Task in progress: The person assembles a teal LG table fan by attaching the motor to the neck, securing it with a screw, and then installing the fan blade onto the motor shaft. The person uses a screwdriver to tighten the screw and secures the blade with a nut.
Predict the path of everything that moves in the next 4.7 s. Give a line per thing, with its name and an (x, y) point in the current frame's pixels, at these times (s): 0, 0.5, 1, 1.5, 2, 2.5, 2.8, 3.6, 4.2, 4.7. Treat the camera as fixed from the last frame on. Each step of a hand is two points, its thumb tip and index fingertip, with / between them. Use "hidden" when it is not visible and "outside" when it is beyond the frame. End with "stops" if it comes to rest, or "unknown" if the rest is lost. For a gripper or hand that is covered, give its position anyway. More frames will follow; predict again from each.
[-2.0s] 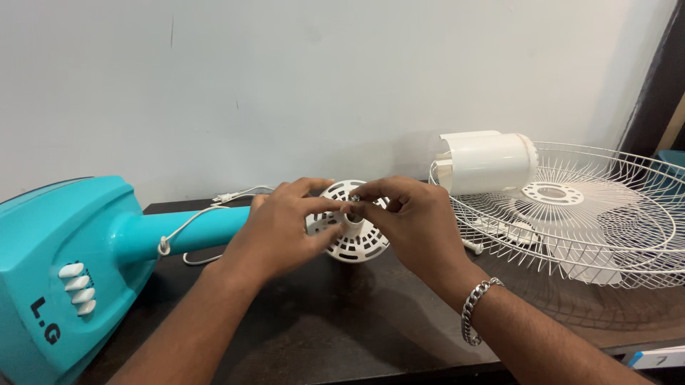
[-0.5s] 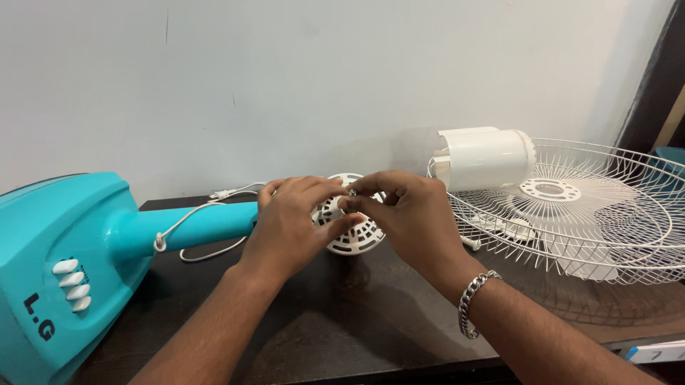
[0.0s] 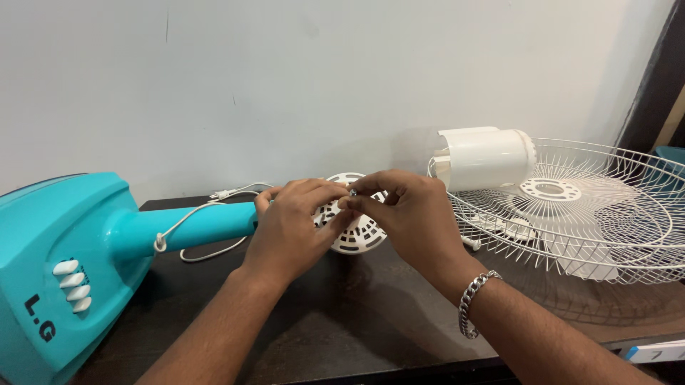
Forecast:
right hand: (349, 202)/(356, 189) (352, 203)/(358, 191) (350, 203)/(356, 192) (351, 203)/(357, 188) (350, 203)/(356, 181) (339, 278)/(369, 180) (338, 270)/(368, 174) (407, 191)/(413, 181) (394, 234)/(389, 230) (400, 233)/(401, 231)

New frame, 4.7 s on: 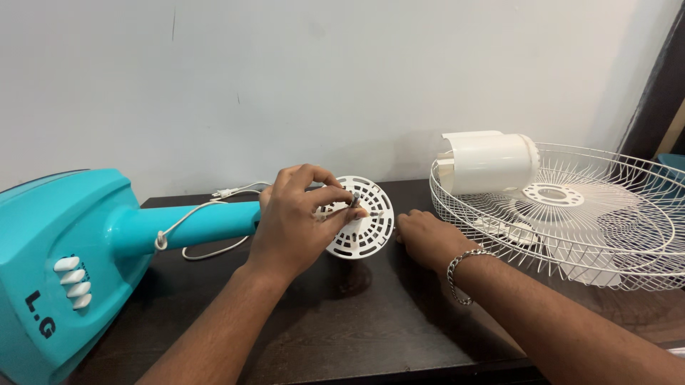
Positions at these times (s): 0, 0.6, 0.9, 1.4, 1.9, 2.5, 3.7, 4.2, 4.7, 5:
right hand: (404, 236)/(405, 234) (411, 241)/(415, 240) (399, 192)/(399, 193) (382, 191)/(376, 192) (382, 193)/(376, 185) (378, 191)/(374, 183) (359, 191)/(353, 185) (378, 192)/(380, 187) (383, 183)/(384, 180) (382, 184)/(384, 181)

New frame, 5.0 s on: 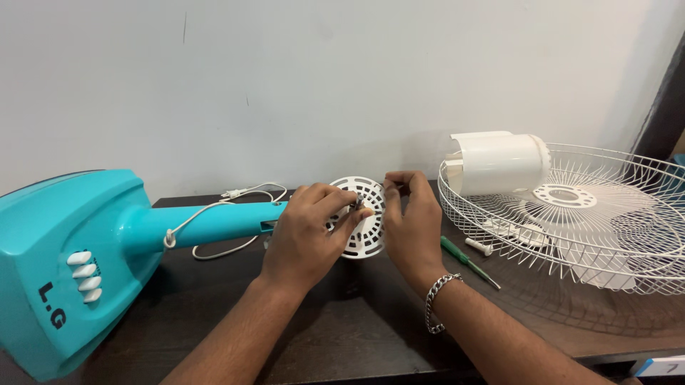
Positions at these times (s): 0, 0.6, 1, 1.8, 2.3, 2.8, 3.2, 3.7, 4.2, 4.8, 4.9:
right hand: (389, 184)/(391, 181) (384, 185)/(387, 182) (369, 190)/(369, 180) (361, 195)/(355, 189) (362, 199)/(356, 191) (364, 201)/(362, 194) (363, 201)/(361, 191) (365, 203)/(359, 193) stops

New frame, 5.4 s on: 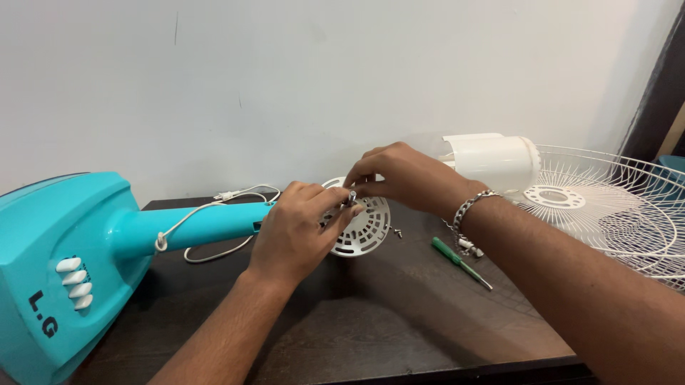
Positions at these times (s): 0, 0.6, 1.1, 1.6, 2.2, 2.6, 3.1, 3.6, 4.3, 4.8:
right hand: (358, 194)/(349, 184) (357, 195)/(353, 187) (355, 193)/(350, 184) (355, 198)/(349, 186) (358, 196)/(348, 185) (352, 197)/(353, 189) (353, 194)/(352, 188) (353, 196)/(353, 188) (353, 264)/(364, 175) (352, 266)/(370, 173)

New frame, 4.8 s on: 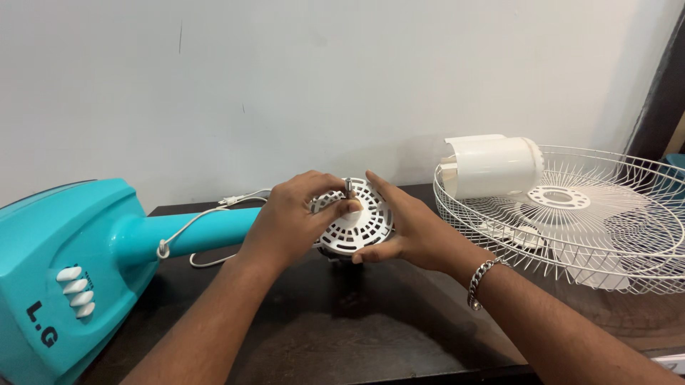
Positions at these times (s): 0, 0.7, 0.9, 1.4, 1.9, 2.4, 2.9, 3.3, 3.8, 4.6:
small metal screw: (400, 234) (400, 234) (400, 234) (400, 234) (402, 234) (401, 232) (399, 229) (387, 208) (380, 208) (383, 197)
left hand: (360, 205)/(347, 194) (359, 201)/(348, 192) (359, 203)/(347, 194) (360, 204)/(344, 197) (361, 204)/(346, 195) (362, 205)/(347, 197) (360, 202)/(347, 192) (362, 203)/(349, 185) (358, 205)/(364, 199) (355, 214)/(368, 202)
right hand: (354, 268)/(373, 174) (349, 267)/(372, 180) (353, 271)/(373, 181) (407, 206)/(402, 199) (401, 238)/(406, 231) (399, 240)/(402, 234) (394, 219)/(397, 226) (391, 197)/(385, 213) (383, 206)/(387, 215) (394, 201)/(387, 192)

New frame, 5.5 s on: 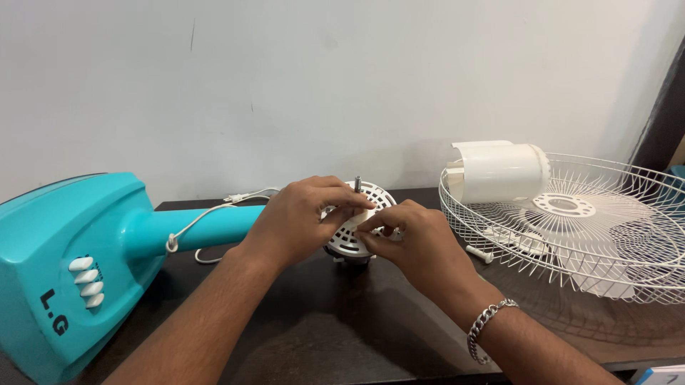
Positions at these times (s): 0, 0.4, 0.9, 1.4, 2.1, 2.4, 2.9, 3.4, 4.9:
fan motor with round white slotted cover: (359, 219) (360, 220) (360, 221) (358, 222) (358, 220) (358, 219) (358, 220) (357, 220) (360, 234)
small metal screw: hidden hidden hidden hidden hidden (360, 231) hidden hidden (360, 255)
left hand: (356, 216)/(369, 208) (356, 217)/(369, 208) (352, 220)/(370, 210) (356, 219)/(371, 209) (356, 217)/(370, 208) (356, 217)/(372, 207) (356, 216)/(372, 206) (357, 212)/(369, 204) (359, 290)/(328, 197)
right hand: (361, 240)/(362, 229) (361, 241)/(364, 229) (360, 246)/(364, 233) (362, 249)/(364, 234) (363, 245)/(366, 231) (363, 245)/(367, 223) (359, 242)/(366, 225) (362, 241)/(363, 228) (370, 267)/(376, 216)

